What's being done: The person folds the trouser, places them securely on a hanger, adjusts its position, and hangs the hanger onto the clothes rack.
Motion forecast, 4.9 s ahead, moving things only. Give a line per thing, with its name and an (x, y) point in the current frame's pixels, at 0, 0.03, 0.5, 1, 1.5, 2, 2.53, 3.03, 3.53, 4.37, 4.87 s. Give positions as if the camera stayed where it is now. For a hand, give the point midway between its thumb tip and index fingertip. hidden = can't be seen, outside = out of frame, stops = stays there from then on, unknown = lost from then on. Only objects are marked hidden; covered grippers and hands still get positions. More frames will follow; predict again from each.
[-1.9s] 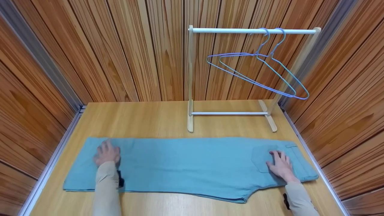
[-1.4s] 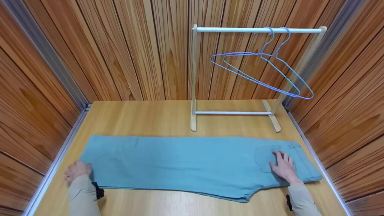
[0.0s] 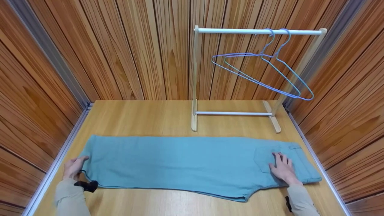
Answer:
teal trousers: (197, 165) (197, 165) (199, 165) (203, 165) (206, 166) (209, 165) (211, 165) (214, 165) (216, 165) (219, 163) (219, 163)
left hand: (89, 160) (90, 160) (102, 153) (116, 149) (131, 147) unknown

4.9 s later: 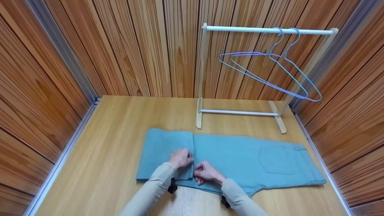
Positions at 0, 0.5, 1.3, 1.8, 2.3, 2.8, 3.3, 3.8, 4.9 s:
teal trousers: (223, 161) (222, 161) (223, 161) (224, 161) (225, 162) (226, 161) (234, 159) stops
left hand: (192, 160) (191, 159) (158, 142) (156, 135) (160, 133) (162, 133) (169, 135) (171, 135) (171, 134)
right hand: (196, 176) (195, 177) (191, 164) (193, 169) (192, 158) (197, 153) (210, 152) (207, 141) (214, 154)

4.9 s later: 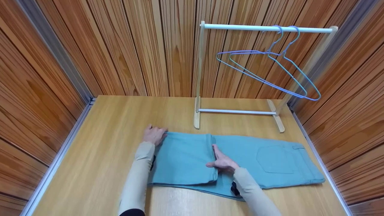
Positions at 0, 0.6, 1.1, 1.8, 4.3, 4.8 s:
teal trousers: (232, 156) (225, 168) (223, 166) (225, 166) hidden (216, 169)
right hand: (213, 154) (216, 149) (220, 147) (226, 157) unknown

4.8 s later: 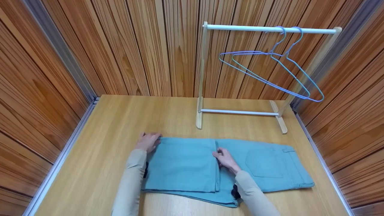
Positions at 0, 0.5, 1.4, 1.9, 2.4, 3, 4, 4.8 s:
teal trousers: (218, 169) (218, 169) (221, 168) (224, 169) stops
left hand: (163, 140) (162, 141) (169, 141) (173, 140) (174, 140) (177, 140) (175, 140) (173, 170)
right hand: (217, 155) (217, 157) (225, 154) (234, 157) (236, 165) (240, 160) (241, 148) (242, 168)

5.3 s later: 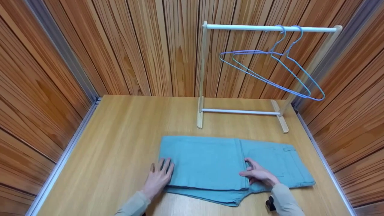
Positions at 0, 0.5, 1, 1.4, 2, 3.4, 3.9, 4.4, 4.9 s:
teal trousers: (226, 168) (226, 168) (226, 168) (226, 168) (218, 167) (215, 168) (215, 168) (217, 166) (219, 166)
left hand: (171, 170) (169, 167) (173, 164) (165, 149) (157, 148) (165, 139) (165, 138) (169, 137) (175, 138)

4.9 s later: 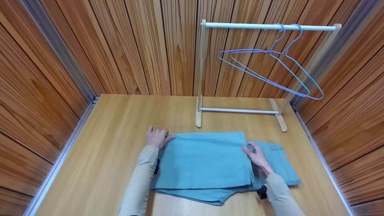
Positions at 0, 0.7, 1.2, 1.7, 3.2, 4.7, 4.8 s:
teal trousers: (218, 165) (218, 167) (218, 167) (218, 168) (219, 169) (207, 167) (206, 167)
left hand: (173, 137) (175, 138) (175, 139) (173, 139) (172, 140) (164, 139) (165, 139)
right hand: (245, 148) (248, 156) (248, 158) (248, 158) (259, 157) (249, 148) (252, 149)

